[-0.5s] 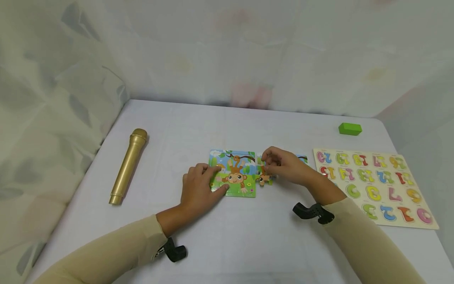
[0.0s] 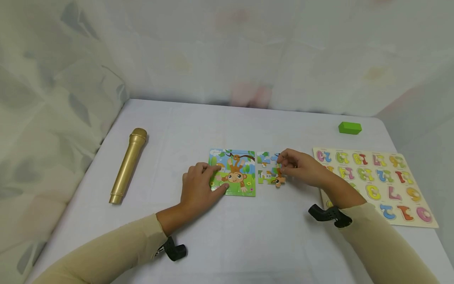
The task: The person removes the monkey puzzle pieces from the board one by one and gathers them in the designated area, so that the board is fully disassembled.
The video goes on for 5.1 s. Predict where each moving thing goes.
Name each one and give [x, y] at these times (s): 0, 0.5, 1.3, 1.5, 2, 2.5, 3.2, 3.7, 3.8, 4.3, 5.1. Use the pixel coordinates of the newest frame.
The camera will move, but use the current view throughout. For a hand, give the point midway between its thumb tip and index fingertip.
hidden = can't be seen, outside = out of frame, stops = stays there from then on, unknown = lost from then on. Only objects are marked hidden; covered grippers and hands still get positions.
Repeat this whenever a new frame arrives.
left hand: [219, 177] [219, 177] [219, 177] [219, 177] [219, 175] [228, 175] [231, 175] stops
right hand: [276, 167] [281, 171] [279, 173] [279, 173] [273, 169] [251, 166] [237, 170] [237, 170] [237, 170] [237, 168] [240, 167]

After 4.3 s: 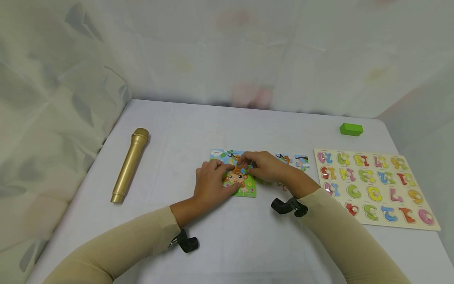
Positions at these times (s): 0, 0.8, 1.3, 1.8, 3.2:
jigsaw piece with monkey's eye and leaves: [243, 171] [245, 172] [261, 174] [280, 176] [300, 180]
right hand: [238, 168] [241, 168] [255, 169] [276, 171] [296, 180]

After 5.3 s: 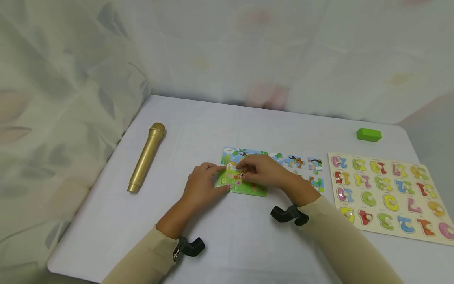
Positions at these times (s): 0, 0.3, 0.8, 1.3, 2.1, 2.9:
right hand: [235, 174] [229, 174] [229, 176] [230, 175] [224, 174] [228, 170]

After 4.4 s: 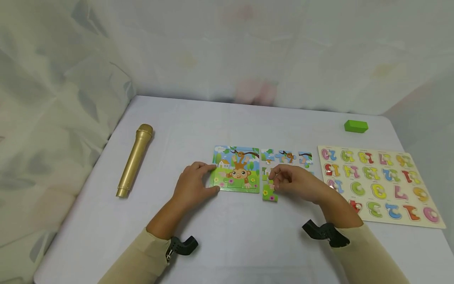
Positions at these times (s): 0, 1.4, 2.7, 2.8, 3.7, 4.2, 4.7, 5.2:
green edge jigsaw piece with pink flower: [236, 184] [236, 184] [235, 183] [235, 183] [236, 183] [236, 183] [239, 181] [256, 183]
left hand: [212, 178] [211, 178] [223, 178] stops
right hand: [269, 184] [268, 183] [230, 180] [231, 180] [231, 179] [229, 176] [235, 174] [252, 177]

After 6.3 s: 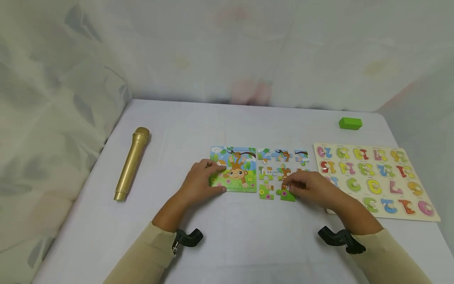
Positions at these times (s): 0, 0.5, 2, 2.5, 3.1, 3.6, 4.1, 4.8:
green corner jigsaw piece with monkey's face: [248, 182] [248, 182] [245, 182] [245, 182] [245, 179] [248, 180] [272, 183] [296, 191]
left hand: [220, 179] [220, 179] [235, 179] stops
right hand: [283, 189] [281, 190] [243, 177] [242, 178] [240, 175] [245, 176] [268, 178] [296, 188]

